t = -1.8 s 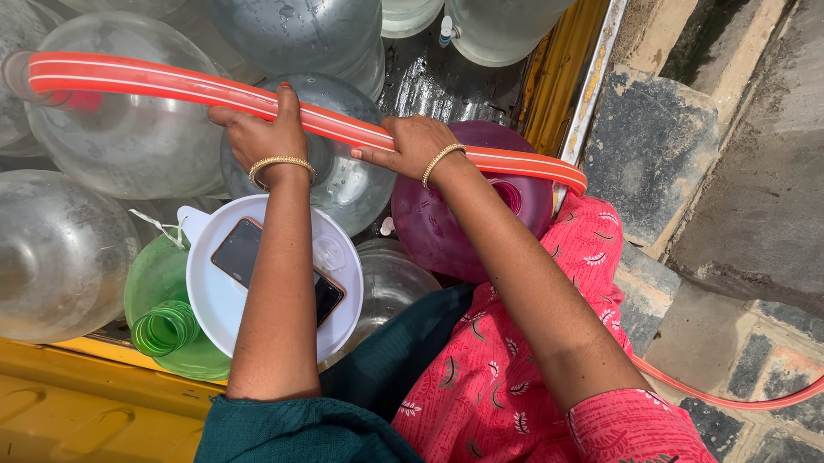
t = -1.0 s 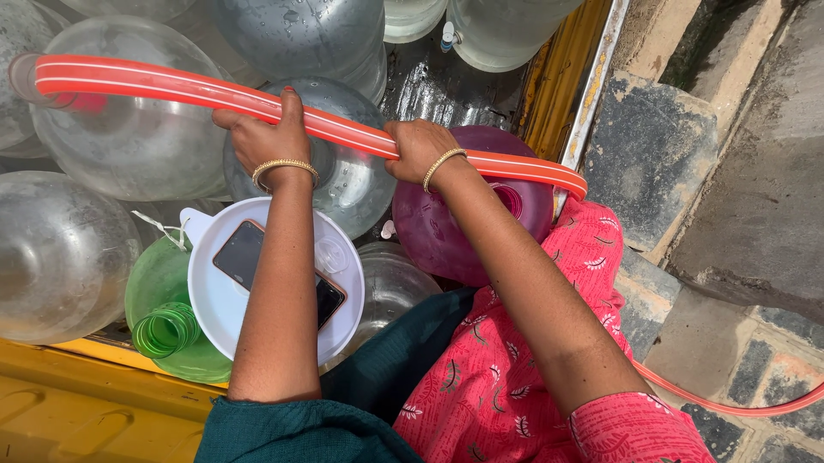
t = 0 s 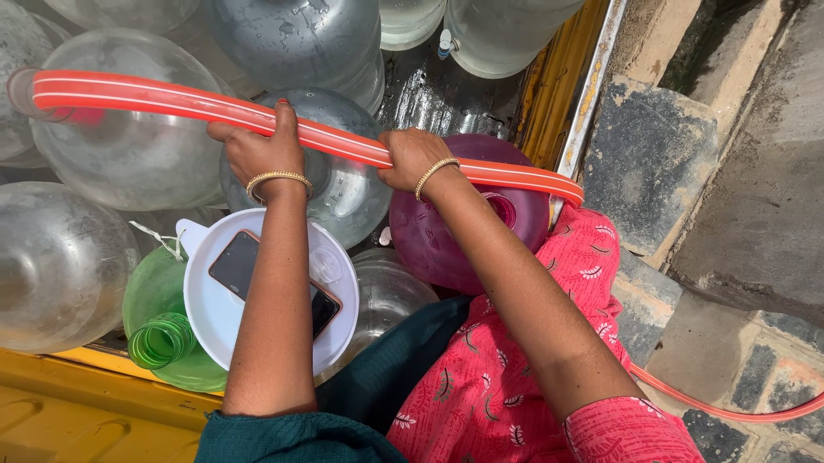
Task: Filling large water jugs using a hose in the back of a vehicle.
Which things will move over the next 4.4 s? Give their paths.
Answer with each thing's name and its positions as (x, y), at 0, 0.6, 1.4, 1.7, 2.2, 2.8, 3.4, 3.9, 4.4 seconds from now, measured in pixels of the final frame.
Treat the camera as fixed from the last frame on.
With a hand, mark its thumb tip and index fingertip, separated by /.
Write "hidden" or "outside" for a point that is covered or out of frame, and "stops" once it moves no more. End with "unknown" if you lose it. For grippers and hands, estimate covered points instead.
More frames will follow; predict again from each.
orange hose with white stripes: (342, 144) (348, 151) (346, 159) (342, 155) (338, 148) (336, 138) (338, 133) (329, 129) (339, 133)
left hand: (282, 106)/(235, 122) (284, 112)/(236, 131) (282, 121)/(232, 131) (279, 119)/(227, 128) (272, 109)/(225, 131) (277, 97)/(232, 121) (279, 97)/(236, 120) (231, 94)/(243, 118) (307, 89)/(239, 118)
right hand: (384, 172)/(388, 156) (389, 176)/(389, 160) (391, 189)/(391, 168) (389, 185)/(388, 164) (379, 178)/(379, 157) (380, 168)/(387, 150) (375, 162)/(386, 143) stops

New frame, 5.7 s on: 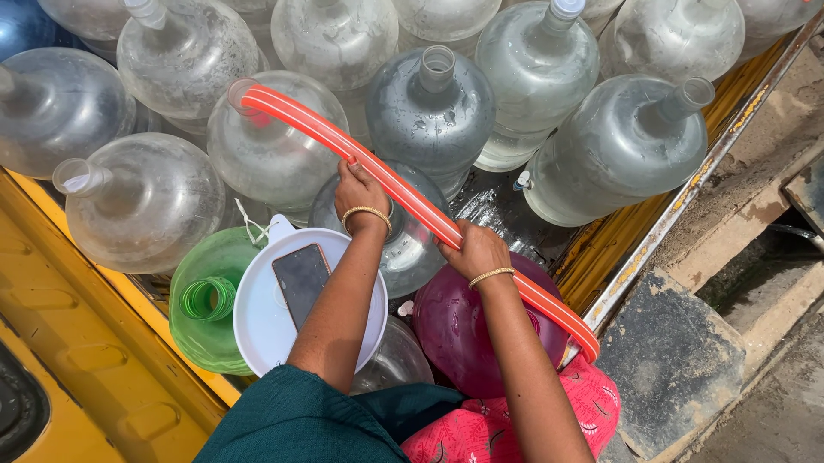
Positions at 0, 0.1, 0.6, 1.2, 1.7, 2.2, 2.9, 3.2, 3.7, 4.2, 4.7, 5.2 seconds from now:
left hand: (354, 159)/(359, 162) (354, 160)/(360, 161) (355, 161)/(354, 170) (412, 169)/(357, 170) (382, 151)/(356, 166) (397, 155)/(358, 171) (414, 163)/(355, 168) (401, 158)/(356, 169) (409, 170)/(351, 170) (402, 175)/(351, 170) stops

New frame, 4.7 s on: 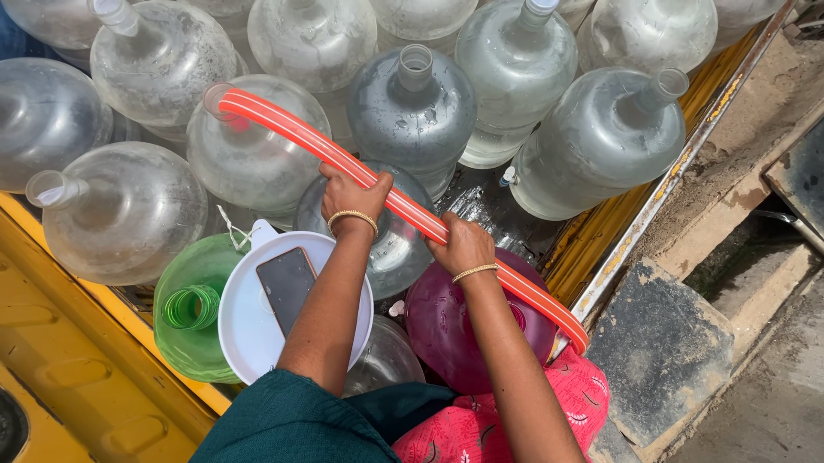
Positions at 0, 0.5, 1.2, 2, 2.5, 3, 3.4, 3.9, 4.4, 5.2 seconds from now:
left hand: (385, 174)/(338, 171) (386, 176)/(342, 172) (397, 170)/(343, 172) (395, 157)/(345, 172) (406, 170)/(343, 169) (379, 149)/(342, 171) (406, 164)/(345, 165) (390, 154)/(345, 170) (384, 155)/(340, 169) (377, 152)/(339, 170)

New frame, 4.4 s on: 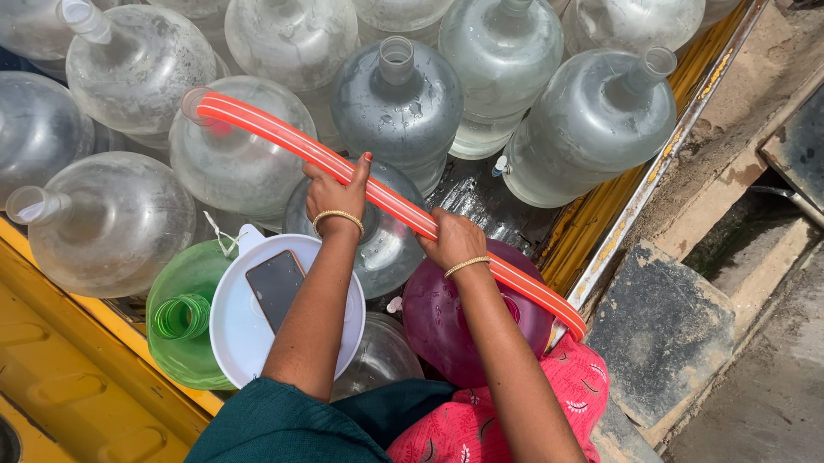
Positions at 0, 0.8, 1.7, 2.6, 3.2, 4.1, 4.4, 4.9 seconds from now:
left hand: (367, 154)/(324, 171) (359, 151)/(324, 172) (373, 175)/(324, 177) stops
right hand: (418, 237)/(432, 225) (418, 237)/(431, 226) (408, 243)/(432, 223) (400, 237)/(430, 226) stops

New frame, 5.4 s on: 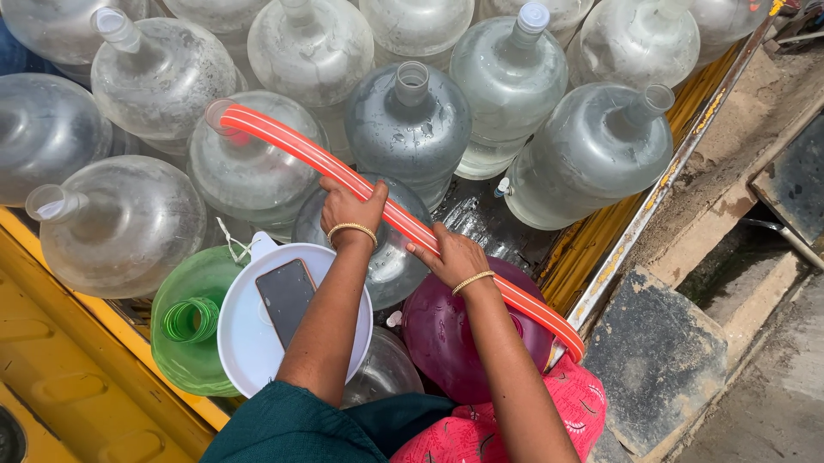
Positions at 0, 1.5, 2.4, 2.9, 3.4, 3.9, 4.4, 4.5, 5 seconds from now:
orange hose with white stripes: (407, 224) (388, 204) (386, 189) (389, 189) (375, 181) (225, 233) (192, 253) (194, 248) (220, 243)
small whitish plastic jug cap: (50, 208) hidden (327, 185) (331, 170) (300, 162) (136, 217) (111, 231) (119, 222) (130, 196)
left hand: (382, 184)/(334, 186) (94, 191)/(47, 189) (338, 121)/(322, 149) (342, 132)/(307, 129) (318, 112)/(292, 113) (135, 166)/(97, 161) (108, 185)/(83, 177) (122, 187)/(99, 179) (123, 181)/(72, 171)
right hand: (408, 248)/(438, 241) (416, 246)/(437, 231) (424, 245)/(452, 236) (426, 250)/(452, 232) (422, 263)/(444, 221) (270, 287)/(290, 247) (208, 298)/(230, 259) (208, 293)/(227, 255) (235, 276)/(269, 262)

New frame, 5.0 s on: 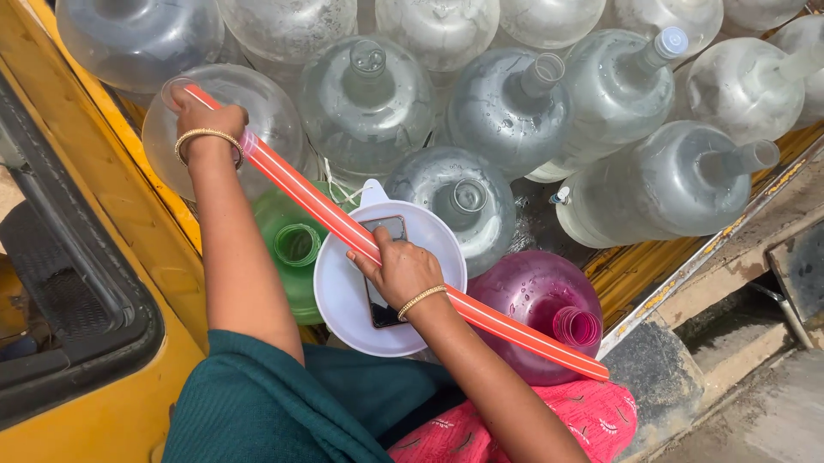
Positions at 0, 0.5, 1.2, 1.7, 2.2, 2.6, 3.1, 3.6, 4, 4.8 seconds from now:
orange hose with white stripes: (328, 213) (341, 223) (360, 218) (357, 222) (356, 221) (355, 221) (353, 220) (353, 218) (358, 221) (360, 222)
small whitish plastic jug cap: (247, 141) (290, 182) (311, 180) (322, 188) (321, 190) (321, 191) (322, 191) (318, 188) stops
left hand: (241, 124)/(192, 100) (285, 152)/(230, 156) (288, 151)/(272, 150) (298, 147)/(276, 154) (300, 151)/(279, 159) (301, 153)/(275, 158) (303, 154)/(282, 160) (298, 153)/(277, 160) (299, 153)/(279, 156) (300, 151)/(280, 154)
right hand: (353, 255)/(382, 248) (356, 255)/(385, 248) (360, 259)/(394, 249) (363, 257)/(396, 251) (366, 257)/(398, 253) (367, 259)/(399, 255) (368, 259)/(399, 255) (370, 256)/(402, 250) stops

